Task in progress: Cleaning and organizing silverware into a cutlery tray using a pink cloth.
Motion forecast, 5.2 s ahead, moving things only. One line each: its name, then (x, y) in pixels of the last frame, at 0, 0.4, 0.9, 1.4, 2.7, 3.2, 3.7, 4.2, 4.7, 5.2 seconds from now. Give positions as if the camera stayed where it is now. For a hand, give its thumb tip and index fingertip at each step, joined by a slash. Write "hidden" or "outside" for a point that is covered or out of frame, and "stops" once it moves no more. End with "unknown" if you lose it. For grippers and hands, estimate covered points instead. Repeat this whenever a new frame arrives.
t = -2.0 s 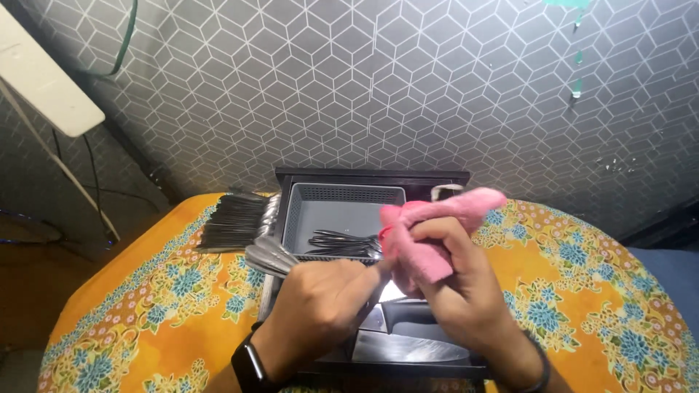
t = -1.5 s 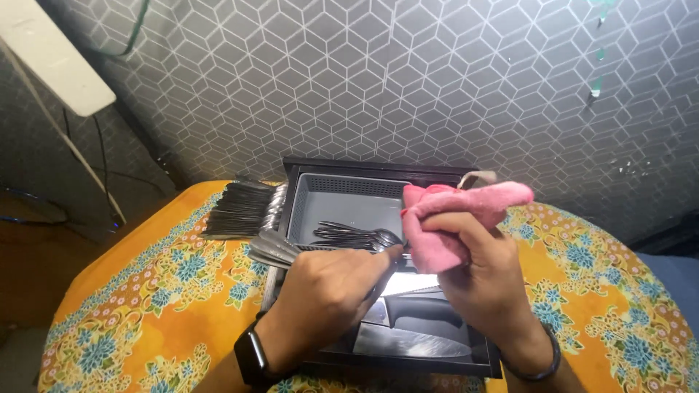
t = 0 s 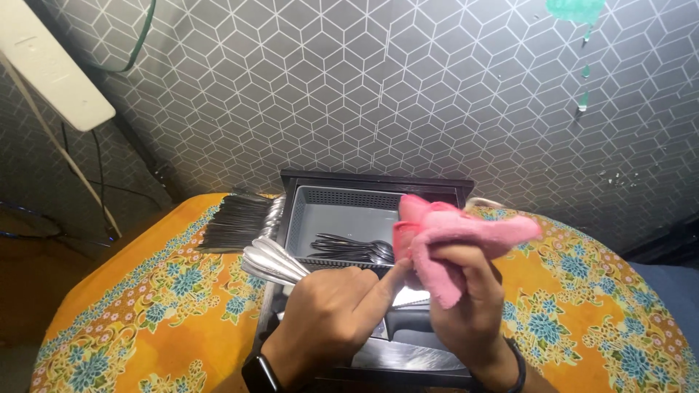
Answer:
pink cloth: (450, 235) (451, 233) (459, 223) (487, 225) (442, 219) (434, 227) (442, 225) (443, 223) (443, 232) (447, 237)
bunch of silver spoons: (315, 282) (319, 283) (316, 278) (331, 288) (334, 290) (335, 290) (336, 291) stops
left hand: (380, 297)/(406, 251) (382, 298)/(407, 255) (382, 284)/(395, 262) (399, 292)/(414, 263) (397, 289)/(404, 258) (395, 298)/(406, 259) (400, 298)/(410, 263) (395, 295)/(408, 265) (403, 290)/(409, 267) (407, 297)/(413, 277)
right hand: (422, 260)/(434, 250) (427, 261)/(435, 251) (419, 248)/(426, 237) (444, 246)/(456, 247) (427, 248)/(424, 234) (419, 251)/(417, 234) (422, 253)/(428, 232) (439, 252)/(438, 237) (428, 256)/(435, 243) (434, 257)/(446, 251)

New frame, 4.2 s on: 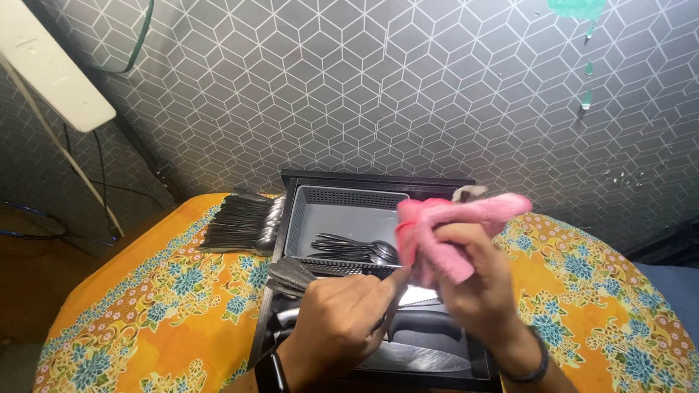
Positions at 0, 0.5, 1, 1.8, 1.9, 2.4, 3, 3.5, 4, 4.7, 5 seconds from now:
pink cloth: (442, 224) (442, 233) (446, 238) (490, 225) (455, 228) (456, 232) (444, 221) (430, 224) (446, 240) (444, 213) (429, 223)
bunch of silver spoons: (332, 293) (334, 293) (335, 297) (343, 297) (341, 294) (339, 296) (313, 283) (331, 289) (341, 295) (343, 291) (333, 291)
left hand: (393, 297)/(406, 266) (400, 291)/(406, 269) (405, 298)/(410, 278) (414, 295)/(419, 275) (409, 292)/(411, 267) (407, 293)/(413, 268) (386, 270)/(398, 250) (394, 273)/(384, 271) (407, 300)/(400, 285) (399, 291)/(391, 287) (396, 282)/(381, 286)
right hand: (438, 253)/(436, 238) (426, 257)/(434, 244) (433, 258)/(444, 252) (453, 241)/(472, 235) (438, 260)/(441, 243) (433, 264)/(444, 250) (414, 252)/(414, 235) (440, 261)/(436, 253) (441, 253)/(435, 237) (446, 245)/(438, 223) (433, 257)/(426, 238)

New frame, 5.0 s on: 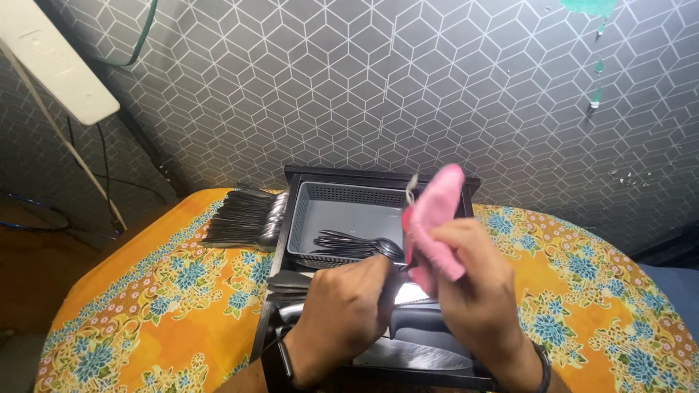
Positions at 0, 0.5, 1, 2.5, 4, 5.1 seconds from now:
pink cloth: (435, 221) (439, 237) (461, 238) (477, 267) (480, 269) (470, 269)
bunch of silver spoons: (336, 288) (341, 289) (345, 296) (349, 301) stops
left hand: (400, 280)/(385, 283) (415, 290)/(392, 297) (429, 307)/(398, 313) (436, 325)/(405, 323) (425, 323)/(430, 306) (421, 320)/(431, 302)
right hand: (438, 255)/(432, 236) (424, 270)/(431, 250) (451, 247)/(452, 246) (466, 269)/(460, 267) (508, 282)/(477, 263) (466, 289)/(459, 273)

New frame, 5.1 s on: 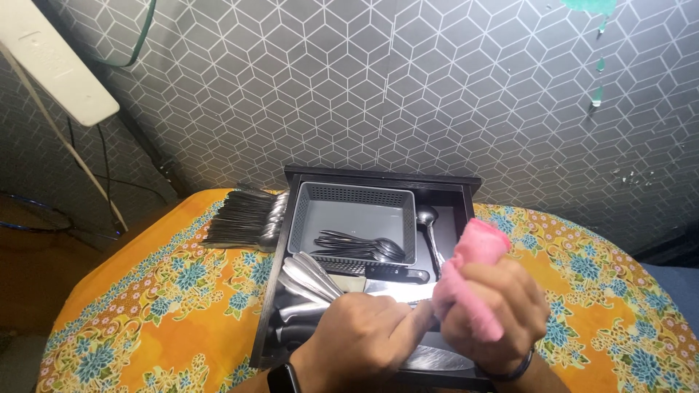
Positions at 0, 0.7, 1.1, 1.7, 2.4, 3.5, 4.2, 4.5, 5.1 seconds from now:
pink cloth: (470, 269) (473, 263) (470, 265) (469, 270) (471, 270) (465, 260) (481, 277) (480, 279) (455, 266)
left hand: (421, 320)/(431, 301) (430, 328)/(428, 314) (426, 327)/(423, 319) (425, 320)/(425, 309) (428, 334)/(438, 310) (419, 321)/(439, 290) (432, 325)/(439, 303) (424, 324)/(438, 303) (415, 318)/(420, 300)
right hand: (466, 289)/(459, 272) (503, 253)/(465, 262) (497, 247)/(466, 252) (458, 275)/(449, 265) (487, 298)/(478, 275) (440, 293)/(456, 279) (481, 285)/(466, 286) (496, 278)/(476, 287) (428, 284)/(435, 277)

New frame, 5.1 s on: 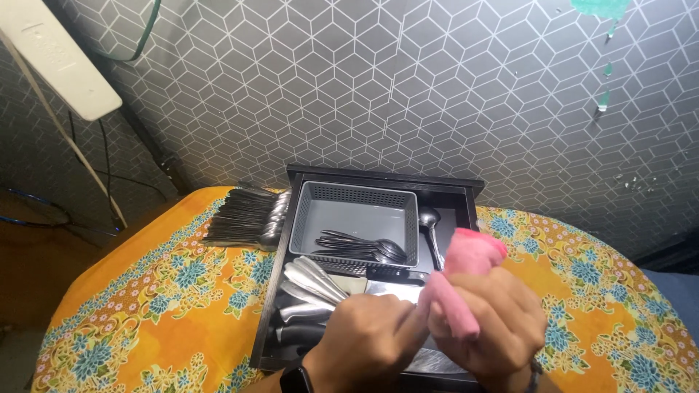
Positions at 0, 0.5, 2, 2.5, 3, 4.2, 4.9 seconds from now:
pink cloth: (463, 271) (436, 237) (433, 230) (436, 231) (441, 227) (446, 215) (421, 235)
bunch of silver spoons: (352, 306) (331, 295) (336, 290) (333, 288) (333, 287) (319, 283) (326, 286)
left hand: (420, 322)/(425, 304) (410, 294)/(411, 261) (401, 289)/(401, 272) (401, 294)/(398, 281) (402, 284)/(397, 272) (382, 265)/(371, 266) (393, 274)/(385, 267)
right hand: (436, 288)/(442, 281) (411, 285)/(422, 265) (437, 262)/(422, 239) (424, 266)/(415, 231) (431, 267)/(436, 237) (470, 203)/(465, 185) (426, 236)/(419, 237)

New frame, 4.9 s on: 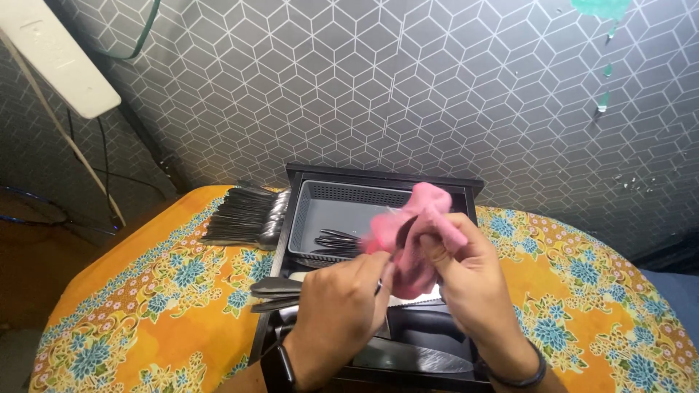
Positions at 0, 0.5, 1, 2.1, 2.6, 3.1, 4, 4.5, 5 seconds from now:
pink cloth: (421, 235) (460, 228) (457, 230) (470, 224) (450, 233) (446, 239) (448, 231) (429, 237) (441, 241)
bunch of silver spoons: (325, 286) (340, 292) (341, 291) (341, 288) (340, 293) (344, 295) (342, 292) (339, 296) (332, 286)
left hand: (393, 274)/(385, 268) (413, 291)/(410, 270) (411, 287)/(408, 271) (411, 289)/(408, 272) (415, 295)/(411, 280) (419, 298)/(412, 286) (415, 293)/(404, 286) (402, 285)/(394, 279) (394, 286)/(379, 284)
right hand: (426, 236)/(419, 238) (453, 242)/(460, 243) (448, 253)/(458, 247) (446, 249)/(450, 235) (444, 261)/(445, 248) (452, 260)/(456, 251) (430, 256)/(432, 244) (420, 267)/(423, 248) (445, 275)/(426, 258)

